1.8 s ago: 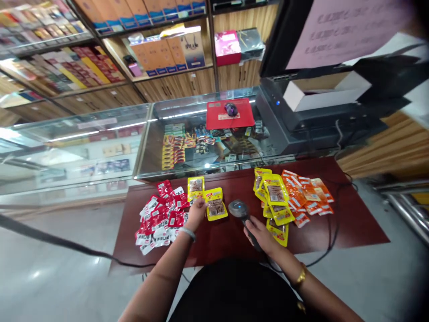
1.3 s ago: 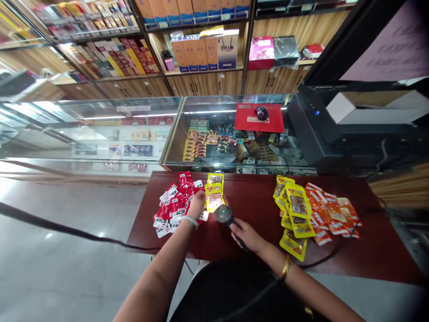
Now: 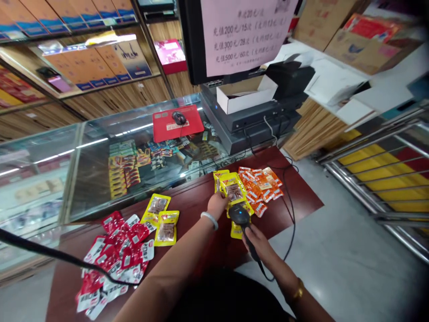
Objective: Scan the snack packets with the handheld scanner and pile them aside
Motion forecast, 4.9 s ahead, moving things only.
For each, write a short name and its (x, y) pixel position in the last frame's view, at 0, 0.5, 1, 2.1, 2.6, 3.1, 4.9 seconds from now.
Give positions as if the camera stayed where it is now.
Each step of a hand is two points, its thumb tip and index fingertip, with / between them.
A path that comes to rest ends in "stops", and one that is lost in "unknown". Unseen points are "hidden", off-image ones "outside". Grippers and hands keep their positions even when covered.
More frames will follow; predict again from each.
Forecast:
handheld barcode scanner: (241, 218) (240, 216) (193, 240) (174, 257) (225, 235) (248, 216) (163, 266)
yellow snack packet: (233, 190) (232, 193) (181, 214) (153, 242) (152, 235) stops
left hand: (231, 196)/(226, 200) (228, 199)/(227, 198) (176, 224)/(175, 226) (143, 257)/(139, 255) (216, 214)/(218, 214) (230, 183)/(226, 187) unknown
right hand: (245, 227)/(243, 233) (243, 225)/(243, 230) (197, 250)/(202, 252) (177, 269)/(182, 264) (228, 243)/(228, 245) (254, 224)/(250, 226) (166, 279)/(173, 272)

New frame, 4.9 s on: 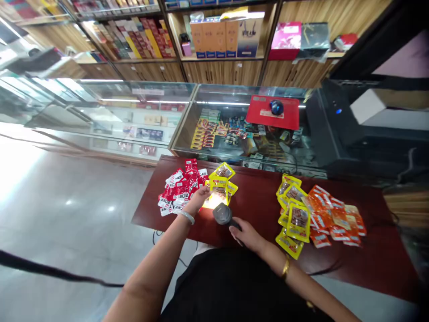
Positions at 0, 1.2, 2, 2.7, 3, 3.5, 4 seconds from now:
handheld barcode scanner: (225, 216) (219, 214) (261, 222) (316, 239) (294, 217) (232, 197) (243, 204)
yellow snack packet: (299, 221) (299, 221) (299, 221) (302, 213) (270, 207) (217, 193) (208, 182)
right hand: (229, 227)/(228, 226) (220, 223)/(222, 221) (265, 232)/(260, 231) (324, 251)/(310, 245) (299, 228)/(292, 233) (236, 207)/(236, 210) (247, 213)/(245, 217)

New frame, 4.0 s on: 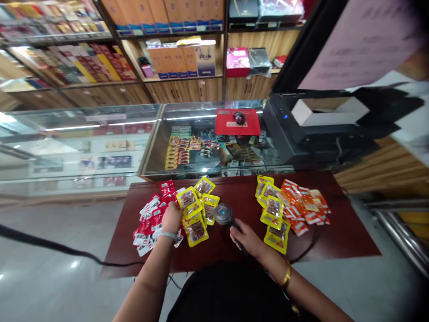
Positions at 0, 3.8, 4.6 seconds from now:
handheld barcode scanner: (226, 217) (294, 227) (250, 211)
yellow snack packet: (190, 202) (203, 198) hidden
yellow snack packet: (271, 194) (280, 196) (231, 204)
left hand: (184, 206)/(180, 207) (271, 202)/(268, 200) (226, 214)/(224, 208)
right hand: (230, 227)/(231, 230) (301, 234)/(290, 235) (255, 220)/(254, 227)

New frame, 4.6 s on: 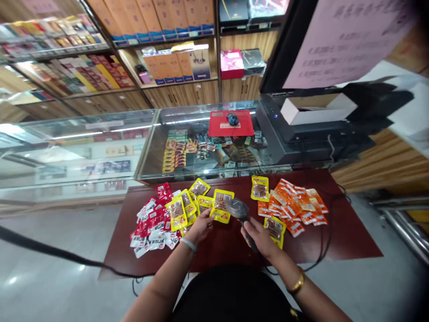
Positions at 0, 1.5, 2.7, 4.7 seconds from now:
handheld barcode scanner: (239, 212) (277, 213) (203, 215) (295, 239)
yellow snack packet: (222, 206) (186, 207) stops
yellow snack packet: (260, 188) (260, 186) (190, 197) (197, 190)
left hand: (218, 216)/(217, 209) (253, 187)/(253, 190) (186, 199)/(187, 204) unknown
right hand: (243, 221)/(244, 228) (282, 222)/(275, 227) (206, 223)/(209, 227) (303, 251)/(292, 253)

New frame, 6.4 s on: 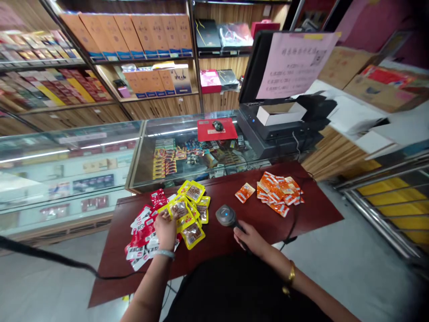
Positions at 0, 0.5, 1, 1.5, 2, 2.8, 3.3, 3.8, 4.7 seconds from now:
handheld barcode scanner: (228, 218) (265, 206) (264, 198) (242, 188) (258, 192) (286, 197) (264, 197) (242, 199) (276, 192)
orange snack packet: (245, 192) (245, 191) (241, 193) (226, 190) (216, 187) (222, 185) stops
orange snack packet: hidden hidden hidden hidden hidden (263, 184) (244, 183) (233, 183) (213, 183)
left hand: (175, 214)/(167, 212) (241, 198)/(237, 191) (243, 201)/(240, 198) (230, 197)/(229, 198) (216, 192)/(212, 192) (261, 185)/(258, 181) (245, 184)/(242, 187) unknown
right hand: (233, 228)/(235, 233) (272, 212)/(271, 219) (271, 202)/(269, 210) (248, 191)/(246, 198) (264, 195)/(264, 203) (293, 201)/(287, 208) (271, 201)/(269, 209) (249, 203)/(250, 210) (282, 196)/(280, 205)

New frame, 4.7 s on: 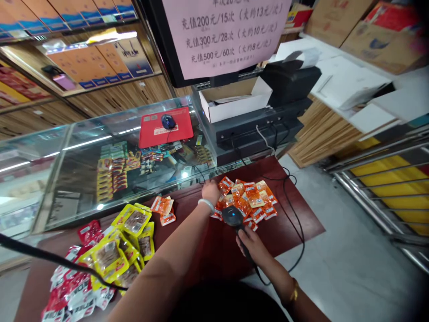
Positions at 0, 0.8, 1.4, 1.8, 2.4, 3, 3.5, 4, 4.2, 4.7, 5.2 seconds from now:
handheld barcode scanner: (234, 220) (192, 235) (202, 238) (224, 234) (213, 232) (190, 252) (222, 239) (236, 239) (229, 239) (188, 259) (206, 251)
orange snack packet: (225, 186) (189, 206) (154, 225) (154, 225) (154, 225) (154, 225) hidden hidden hidden hidden hidden
orange snack packet: hidden (217, 209) (217, 209) (217, 209) (203, 222) (158, 244) (161, 242) (161, 242) (161, 242) hidden hidden
orange snack packet: hidden hidden hidden hidden (227, 210) (227, 210) (227, 210) (227, 208) (213, 215) (180, 236) (155, 226)
right hand: (237, 230)/(240, 237) (196, 246)/(201, 249) (206, 248)/(211, 251) (227, 246)/(229, 248) (216, 244)/(221, 248) (194, 265)/(202, 266) (227, 252)/(228, 252) (240, 253)/(238, 252) (234, 253)/(233, 254) (192, 272)/(198, 271) (211, 265)/(215, 265)

